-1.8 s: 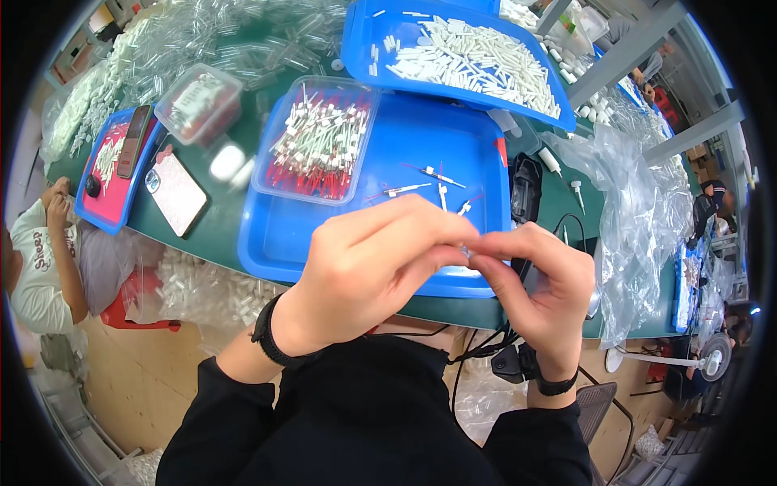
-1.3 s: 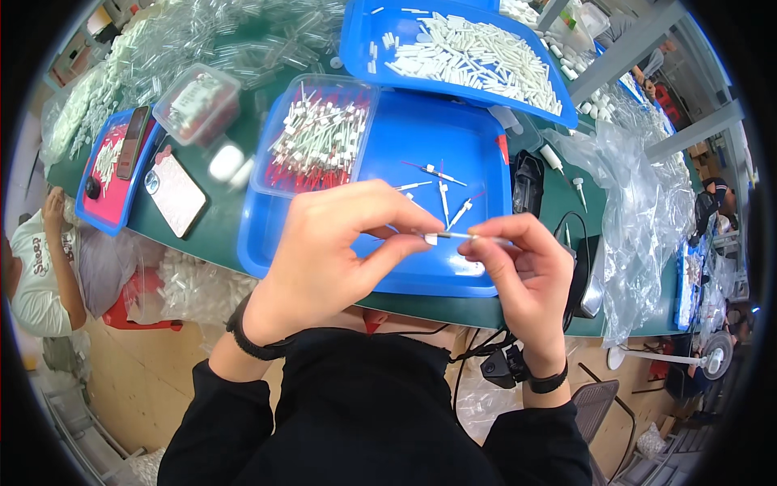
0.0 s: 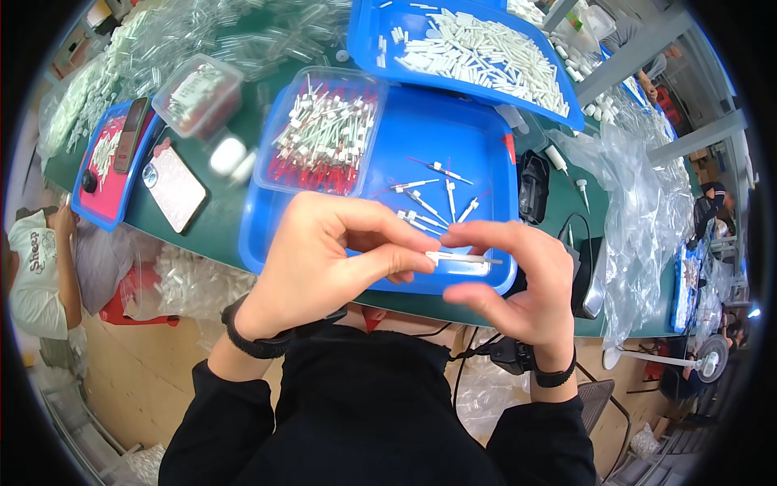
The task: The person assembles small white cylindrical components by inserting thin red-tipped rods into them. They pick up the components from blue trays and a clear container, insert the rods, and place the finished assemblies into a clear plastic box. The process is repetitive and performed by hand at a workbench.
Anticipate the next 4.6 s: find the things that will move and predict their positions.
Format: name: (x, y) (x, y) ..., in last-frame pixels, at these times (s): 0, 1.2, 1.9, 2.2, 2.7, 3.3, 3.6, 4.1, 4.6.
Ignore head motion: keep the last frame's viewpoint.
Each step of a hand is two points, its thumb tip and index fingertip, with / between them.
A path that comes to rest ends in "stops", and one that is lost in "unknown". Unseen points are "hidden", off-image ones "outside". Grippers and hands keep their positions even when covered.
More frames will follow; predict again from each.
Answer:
thin red-tipped rod with white collar: (454, 258) (417, 224) stops
thin red-tipped rod with white collar: hidden hidden (419, 213) (481, 239) (484, 245) (440, 224) (445, 235) (439, 250) (422, 241)
small white tube: hidden (528, 65) (502, 235) (500, 236) (491, 247) (479, 231) (475, 241) (455, 250) (439, 244)
left hand: (413, 259)/(424, 250) (310, 113)/(307, 104) (410, 205)/(428, 174) (441, 244)/(472, 230) (423, 243)/(472, 235) (431, 244)/(447, 218) (417, 235)/(435, 222) (409, 242)/(432, 236) (393, 244)/(409, 217)
right hand: (444, 267)/(457, 234) (522, 63)/(527, 48) (500, 238)/(516, 217) (500, 244)/(514, 225) (492, 247)/(510, 230) (480, 237)/(484, 228) (474, 240)/(482, 234) (453, 253)/(465, 243) (430, 249)/(436, 209)

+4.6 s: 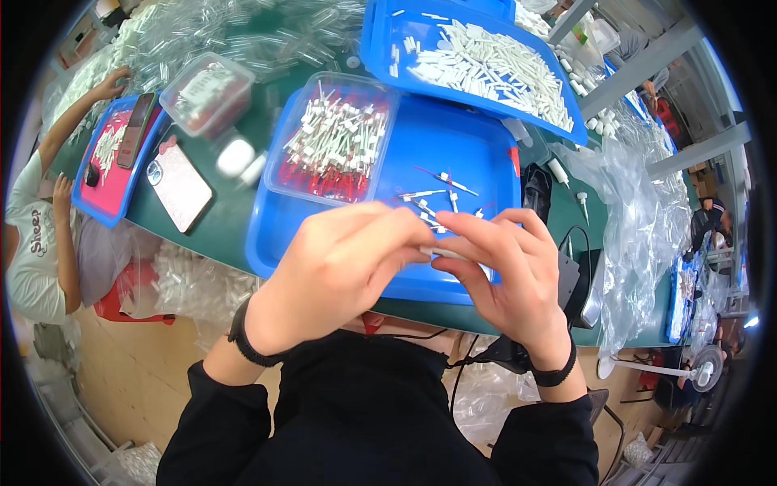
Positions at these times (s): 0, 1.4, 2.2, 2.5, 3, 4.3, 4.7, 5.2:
thin red-tipped rod with white collar: (432, 250) (377, 210) (447, 232) (452, 250) (444, 267) hidden hidden hidden
small white tube: (449, 254) (450, 250) (496, 255) (475, 255) (461, 268) hidden hidden hidden
small white tube: hidden hidden hidden hidden hidden hidden (528, 61) (531, 199)
left hand: (404, 253)/(422, 226) (387, 228)/(379, 200) (443, 249)/(444, 218) (425, 251)/(433, 234) (418, 262)/(427, 257) (332, 141)/(323, 133) (366, 124)/(360, 118) (421, 202)/(439, 184)
right hand: (439, 258)/(448, 220) (460, 258)/(454, 227) (477, 257)/(480, 247) (479, 257)/(485, 250) (458, 269)/(471, 260) (512, 81)/(517, 83) (535, 59)/(534, 55) (525, 214)/(521, 193)

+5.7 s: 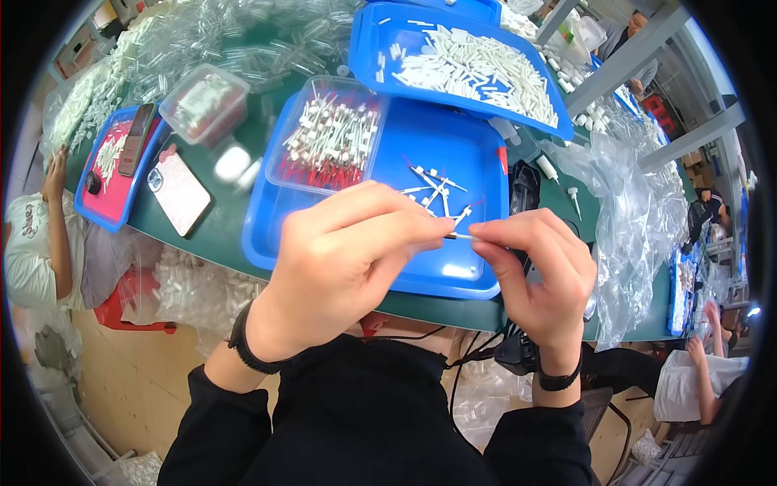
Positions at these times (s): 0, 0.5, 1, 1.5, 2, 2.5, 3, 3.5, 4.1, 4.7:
thin red-tipped rod with white collar: (456, 236) (452, 245) (452, 268) (433, 209) hidden hidden hidden hidden hidden hidden
small white tube: (476, 238) (482, 247) (468, 269) (447, 212) hidden hidden hidden hidden hidden hidden
thin red-tipped rod with white collar: hidden hidden hidden hidden hidden (337, 72) (467, 214) (463, 233) (451, 247) (440, 257)
small white tube: hidden hidden hidden hidden hidden hidden (507, 215) (509, 236) (468, 249) (451, 254)
left hand: (416, 231)/(444, 218) (427, 247)/(440, 225) (419, 267)/(434, 249) (394, 229)/(392, 187) (315, 147)/(309, 147) (324, 94)/(326, 83) (412, 227)/(428, 207) (401, 231)/(431, 220) (415, 251)/(434, 234) (418, 251)/(425, 241)
right hand: (477, 242)/(487, 234) (468, 260)/(481, 246) (453, 276)/(474, 255) (446, 222)/(447, 208) (501, 84)/(504, 87) (497, 77)/(506, 79) (503, 227)/(499, 208) (507, 247)/(504, 225) (475, 253)/(473, 239) (450, 253)/(454, 241)

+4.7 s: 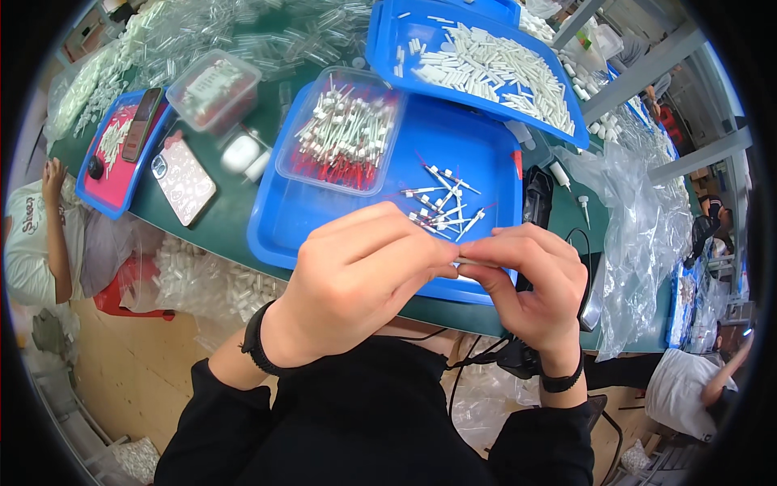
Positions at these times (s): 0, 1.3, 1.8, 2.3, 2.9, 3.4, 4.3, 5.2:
thin red-tipped rod with white collar: hidden hidden (384, 105) (495, 218) (482, 231) (474, 251) hidden hidden
small white tube: hidden (514, 90) (526, 95) (541, 225) (503, 231) (487, 252) hidden hidden
left hand: (434, 256)/(443, 246) (253, 128)/(255, 127) (337, 130)/(340, 112) (437, 215)/(455, 200) (447, 231)/(465, 216) (444, 241)/(456, 234) (361, 156)/(349, 148) (362, 148)/(349, 135)
right hand: (466, 259)/(471, 248) (513, 92)/(517, 90) (531, 98)/(521, 81) (535, 236)/(535, 212) (507, 238)/(509, 221) (474, 256)/(489, 224) (519, 94)/(522, 94) (522, 82)/(532, 74)

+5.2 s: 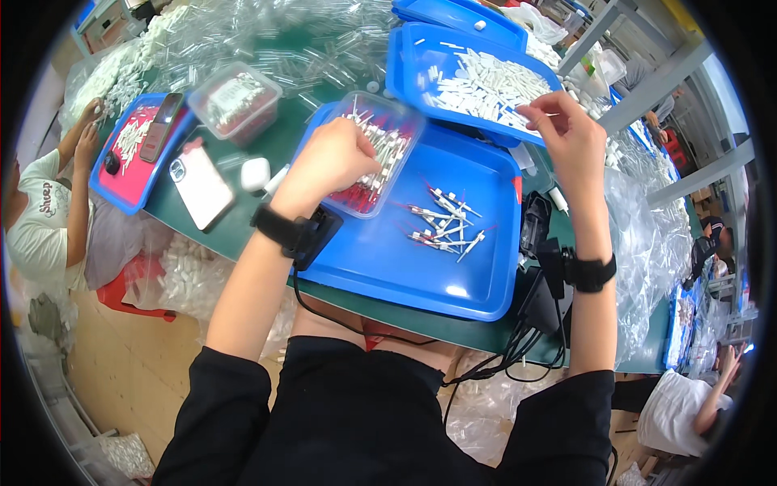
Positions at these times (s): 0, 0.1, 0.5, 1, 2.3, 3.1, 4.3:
thin red-tipped rod with white collar: hidden hidden hidden (511, 234) (482, 258) hidden hidden
small white tube: (524, 111) (527, 125) (527, 177) (536, 231) (494, 259) hidden hidden
left hand: (375, 168)/(363, 155) (367, 161)/(358, 150) (363, 161)/(353, 161) (469, 231)/(483, 226) (440, 237)/(475, 240) (367, 189)/(368, 163) (390, 157)/(401, 145)
right hand: (525, 113)/(535, 104) (525, 131)/(534, 111) (528, 191)/(526, 165) (527, 242)/(524, 215) (491, 258)/(501, 251) (497, 158)/(510, 129) (519, 152)/(506, 133)

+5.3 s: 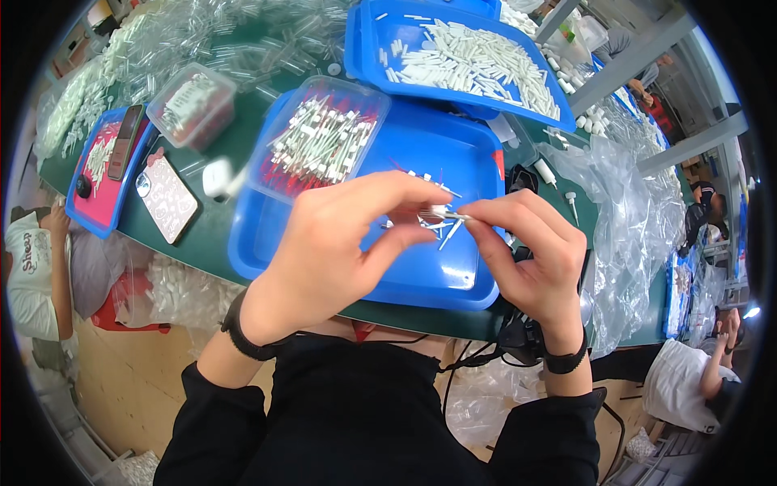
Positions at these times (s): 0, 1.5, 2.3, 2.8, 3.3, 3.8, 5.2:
thin red-tipped rod with white collar: hidden hidden (368, 163) (424, 229) (444, 242) (439, 238) hidden
small white tube: hidden (497, 87) (473, 189) (448, 260) (503, 258) (495, 254) hidden
left hand: (419, 229)/(439, 209) (342, 154)/(330, 149) (331, 192)/(324, 183) (409, 238)/(422, 215) (416, 233)/(430, 222) (401, 229)/(415, 216) (330, 173)/(319, 143)
right hand: (470, 225)/(471, 212) (498, 83)/(504, 85) (481, 203)/(478, 186) (457, 263)/(462, 253) (501, 265)/(497, 247) (496, 262)/(489, 245) (460, 138)/(470, 110)

